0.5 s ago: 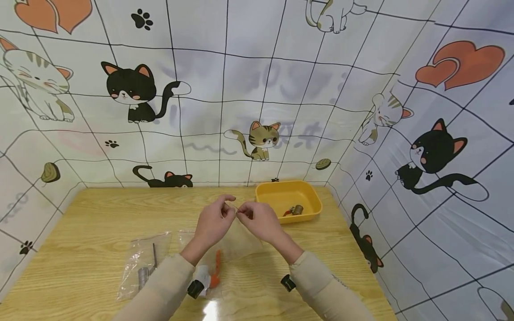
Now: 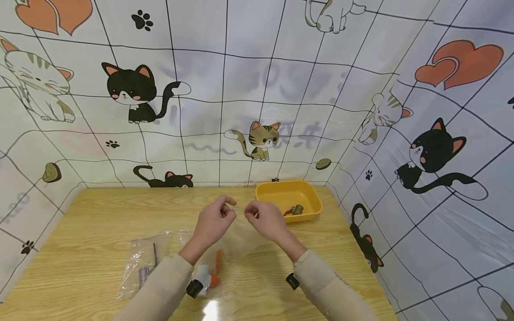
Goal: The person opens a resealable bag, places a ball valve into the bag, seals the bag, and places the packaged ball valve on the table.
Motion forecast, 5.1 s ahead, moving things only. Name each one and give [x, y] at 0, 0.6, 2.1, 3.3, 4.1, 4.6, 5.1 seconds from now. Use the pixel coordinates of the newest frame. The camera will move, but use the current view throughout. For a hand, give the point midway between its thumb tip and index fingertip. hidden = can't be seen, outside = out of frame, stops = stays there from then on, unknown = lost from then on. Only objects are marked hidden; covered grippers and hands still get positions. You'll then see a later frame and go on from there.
left hand: [236, 209] [240, 204] [247, 214] [242, 213] [241, 213] stops
right hand: [248, 215] [255, 221] [264, 226] [254, 224] [287, 211] [298, 214] [293, 214]

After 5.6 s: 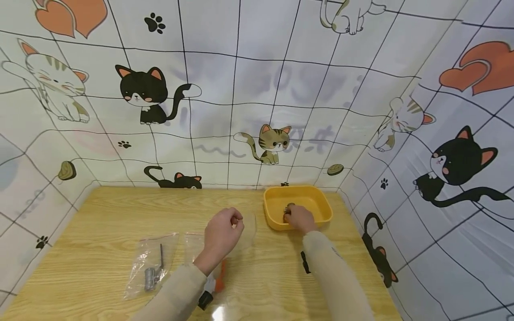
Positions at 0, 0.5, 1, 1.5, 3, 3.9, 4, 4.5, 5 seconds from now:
clear resealable bag: [239, 241] [238, 241] [239, 241] [238, 241] [238, 242] [220, 236] [218, 235] [240, 241] [239, 240]
brass ball valve with red handle: [290, 210] [281, 208] [279, 213] [280, 213] [274, 211] [255, 229] [256, 228] [255, 227] [252, 232]
right hand: [289, 216] [286, 212] [280, 218] [281, 219] [273, 210] [254, 229] [253, 228] [248, 223] [248, 229]

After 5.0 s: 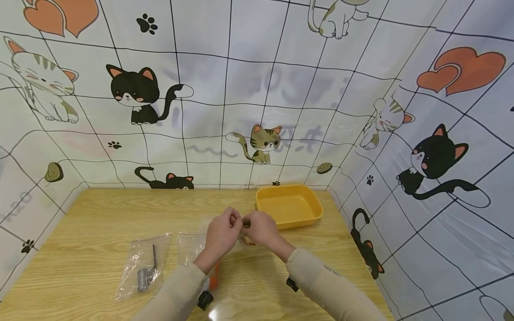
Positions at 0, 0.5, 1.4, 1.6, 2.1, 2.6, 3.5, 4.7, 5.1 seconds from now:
brass ball valve with red handle: [246, 228] [245, 233] [234, 247] [233, 247] [234, 252] [234, 254] [238, 249] stops
left hand: [243, 220] [243, 219] [244, 213] [237, 210] [243, 215] stops
right hand: [241, 227] [242, 229] [250, 218] [249, 217] [245, 217] [265, 234] [243, 217] stops

